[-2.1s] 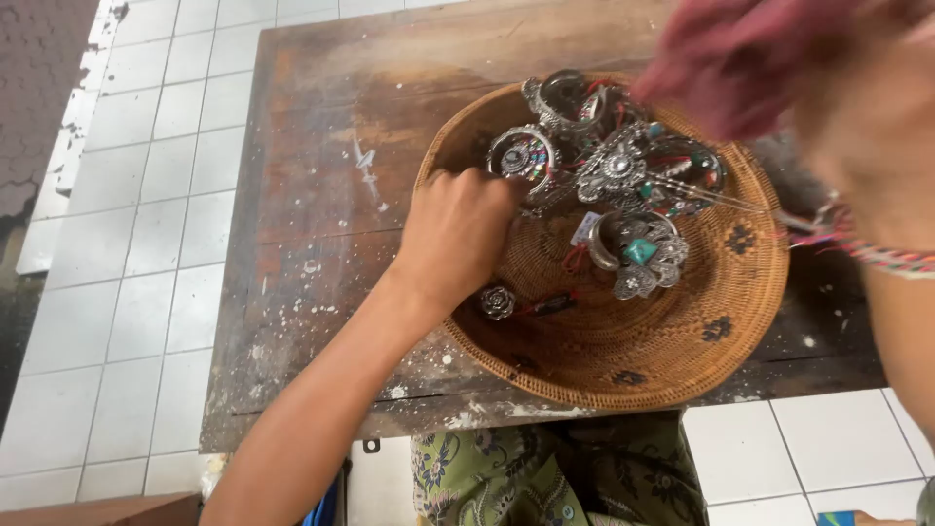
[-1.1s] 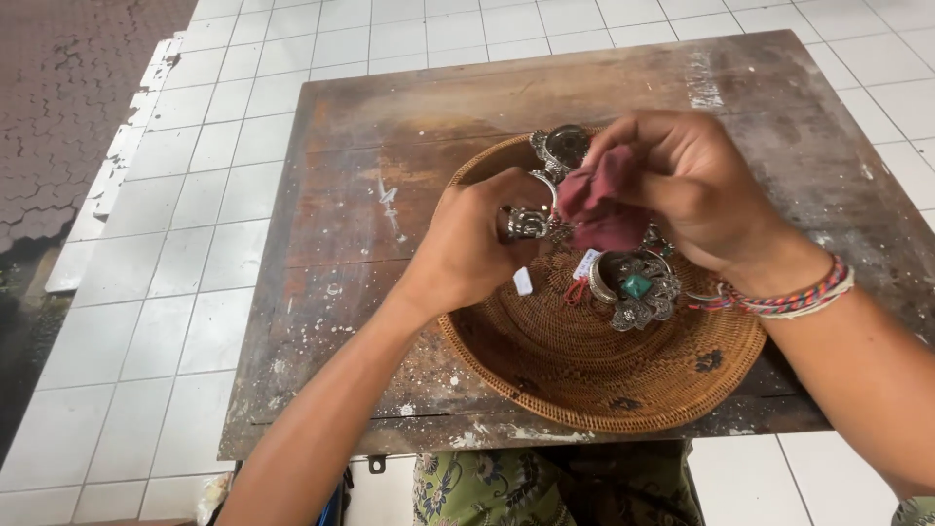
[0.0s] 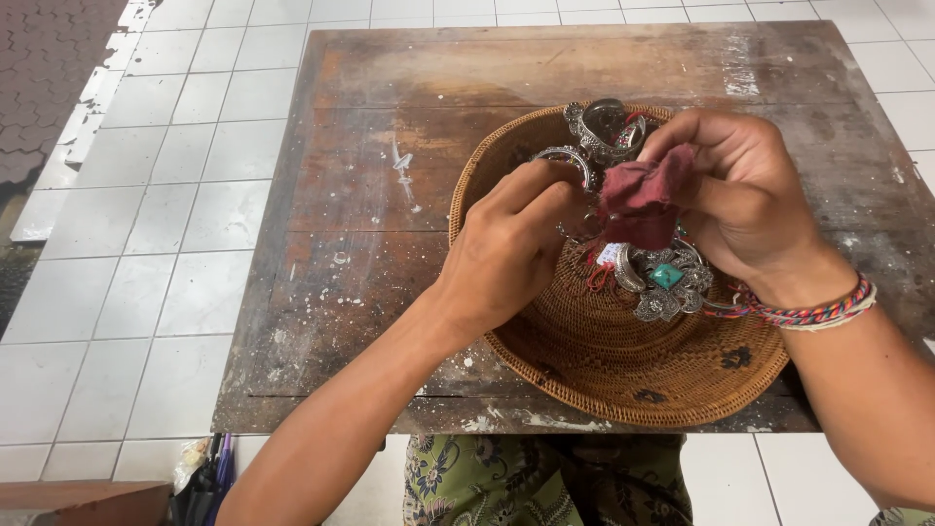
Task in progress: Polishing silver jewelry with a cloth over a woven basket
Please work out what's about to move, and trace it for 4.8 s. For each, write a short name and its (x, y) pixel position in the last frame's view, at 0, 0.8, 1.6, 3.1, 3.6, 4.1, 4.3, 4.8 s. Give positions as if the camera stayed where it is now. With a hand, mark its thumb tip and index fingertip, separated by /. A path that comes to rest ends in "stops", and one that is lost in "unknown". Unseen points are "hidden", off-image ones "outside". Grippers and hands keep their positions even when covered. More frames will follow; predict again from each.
maroon polishing cloth: (643, 199) (624, 210) (625, 223) (628, 210) (649, 214) (622, 223) (628, 225) (635, 232)
left hand: (525, 230)/(579, 208) (610, 241)/(606, 164) (613, 234)/(614, 193) (610, 227)/(614, 185) (608, 227)/(606, 180) (605, 239)/(620, 184) (600, 232)/(610, 184) (606, 238)/(623, 190)
right hand: (655, 178)/(646, 159) (629, 209)/(631, 187) (608, 213)/(608, 203) (605, 194)/(611, 182) (644, 187)/(647, 182) (603, 209)/(611, 188) (609, 206)/(610, 191) (614, 214)/(623, 196)

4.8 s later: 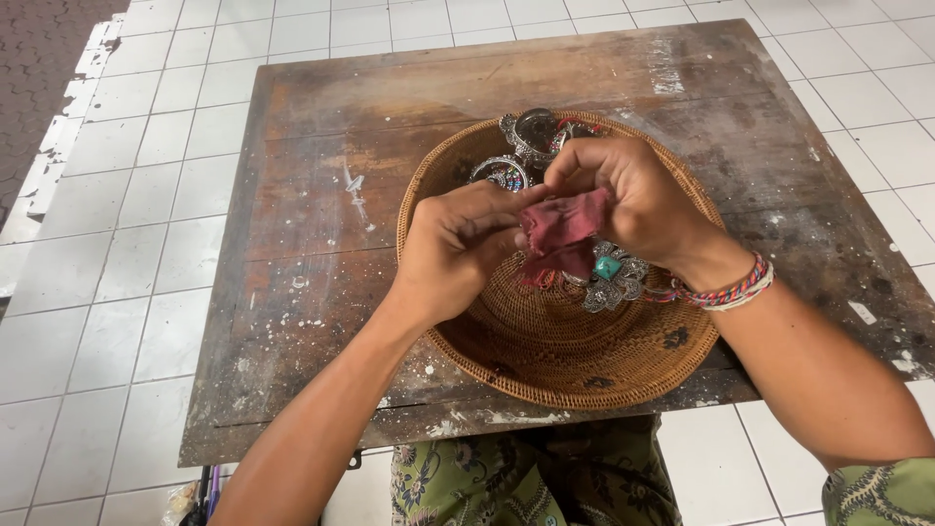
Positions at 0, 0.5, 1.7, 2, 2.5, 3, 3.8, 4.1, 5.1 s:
left hand: (534, 238)/(542, 192) (532, 232)/(545, 186) (530, 230)/(546, 179) (535, 238)/(546, 191) (542, 237)/(548, 196) (540, 231)/(550, 187) (562, 267)/(525, 193) (568, 261)/(528, 195) (520, 212)/(541, 201)
right hand: (542, 215)/(549, 198) (539, 225)/(546, 209) (544, 210)/(548, 194) (540, 215)/(543, 200) (545, 215)/(546, 201) (547, 211)/(553, 195) (548, 216)/(552, 197) (549, 220)/(553, 204) (543, 234)/(543, 219)

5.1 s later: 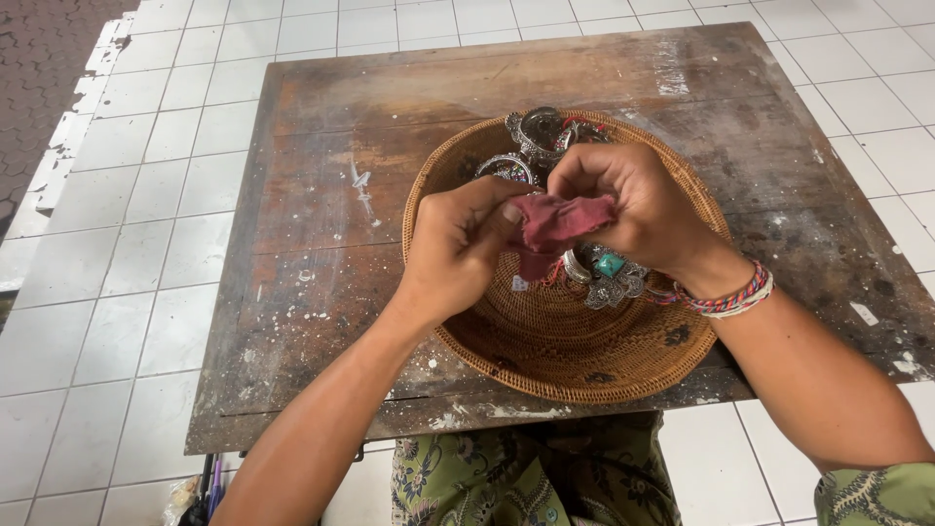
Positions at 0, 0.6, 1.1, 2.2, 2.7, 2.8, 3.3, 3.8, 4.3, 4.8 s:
maroon polishing cloth: (555, 225) (541, 232) (546, 228) (584, 193) (576, 170) (575, 183) (558, 213) (562, 226) (562, 229) (565, 221)
silver rose ring with tag: hidden hidden hidden (518, 198) (514, 195) (518, 193) (524, 205) (536, 210) stops
left hand: (526, 207)/(547, 197) (519, 220)/(523, 208) (529, 221)/(545, 206) (533, 225)/(527, 183) (530, 217)/(513, 186) (527, 216)/(526, 176) (528, 220)/(532, 180) (535, 231)/(536, 192) (543, 236)/(541, 203) (535, 227)/(537, 196)
right hand: (548, 230)/(549, 215) (536, 241)/(537, 222) (547, 235)/(548, 214) (573, 164)/(568, 152) (608, 143)/(593, 147) (587, 179)/(568, 176) (542, 213)/(540, 193) (561, 211)/(558, 196) (555, 218)/(552, 203) (570, 199)/(559, 190)

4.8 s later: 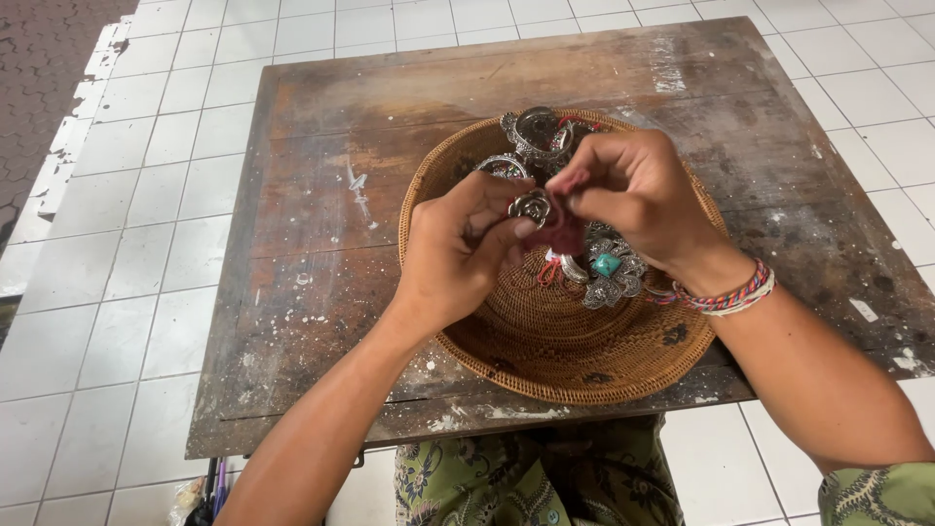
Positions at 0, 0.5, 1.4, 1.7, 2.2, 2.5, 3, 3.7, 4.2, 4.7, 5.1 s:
maroon polishing cloth: (562, 219) (545, 217) (555, 194) (566, 209) (560, 200) (562, 205) (559, 212) (566, 208) (563, 214) (548, 214) (556, 218)
silver rose ring with tag: (530, 210) (520, 216) (526, 211) (540, 222) (528, 217) (530, 217) (534, 228) (529, 214) (528, 217) (528, 230) (531, 241)
left hand: (531, 226)/(533, 194) (532, 237)/(534, 194) (529, 223)/(520, 223) (536, 235)/(530, 236) (522, 215)/(523, 228) (523, 210)/(520, 229) (525, 219)/(523, 237) (519, 206)/(522, 226) (522, 204)/(520, 234) (527, 214)/(521, 242) (528, 219)/(521, 248)
right hand: (566, 198)/(556, 188) (536, 211)/(535, 200) (543, 204)/(547, 197) (545, 205)/(545, 202) (546, 213)/(541, 192) (547, 222)/(550, 208) (548, 229)/(545, 219) (567, 203)/(551, 193) (552, 216)/(553, 209) (540, 219)/(536, 212) (540, 228)/(563, 236)

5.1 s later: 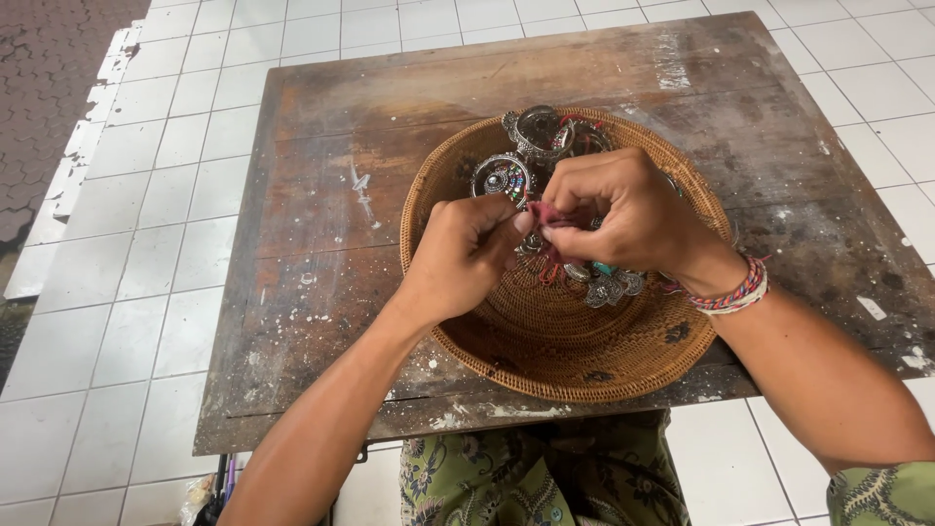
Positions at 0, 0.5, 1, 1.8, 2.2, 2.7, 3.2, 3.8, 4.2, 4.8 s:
silver rose ring with tag: (530, 240) (531, 240) (538, 242) (538, 241) (531, 240) (533, 238) (533, 233) (526, 220) stops
left hand: (527, 218)/(521, 246) (527, 217)/(523, 245) (530, 221)/(526, 248) (529, 221)/(529, 243) (522, 220)/(520, 239) (527, 213)/(523, 238) (524, 211)/(524, 234) (514, 206)/(525, 223) stops
right hand: (540, 227)/(563, 234) (548, 223)/(563, 234) (554, 227)/(559, 235) (548, 230)/(548, 232) (540, 225)/(553, 229) (544, 222)/(568, 228) (551, 216)/(563, 230) (530, 231)/(541, 214) (531, 237)/(542, 220) (535, 227)/(550, 219)

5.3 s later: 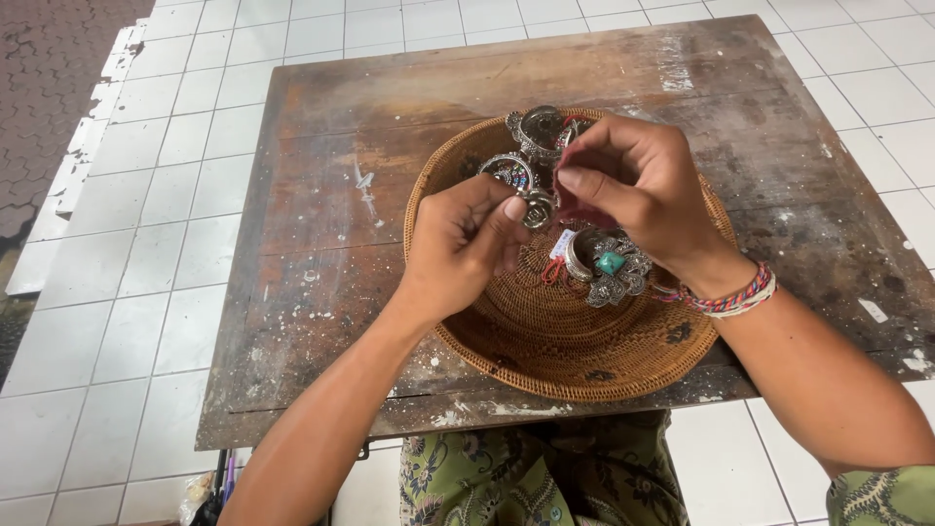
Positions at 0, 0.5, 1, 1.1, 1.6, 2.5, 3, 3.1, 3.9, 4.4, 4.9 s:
maroon polishing cloth: (574, 193) (568, 193) (563, 213) (565, 222) (563, 222) (561, 226) (563, 225) (560, 222) (568, 228) (564, 226) (569, 221)
right hand: (557, 177)/(557, 173) (565, 174)/(555, 167) (550, 194)/(543, 173) (547, 205)/(537, 196) (550, 214)/(535, 201) (547, 217)/(538, 216) (548, 229)/(539, 220) (547, 221)/(539, 218) (547, 205)/(544, 218) (549, 222)/(538, 222) (555, 207)/(542, 203)

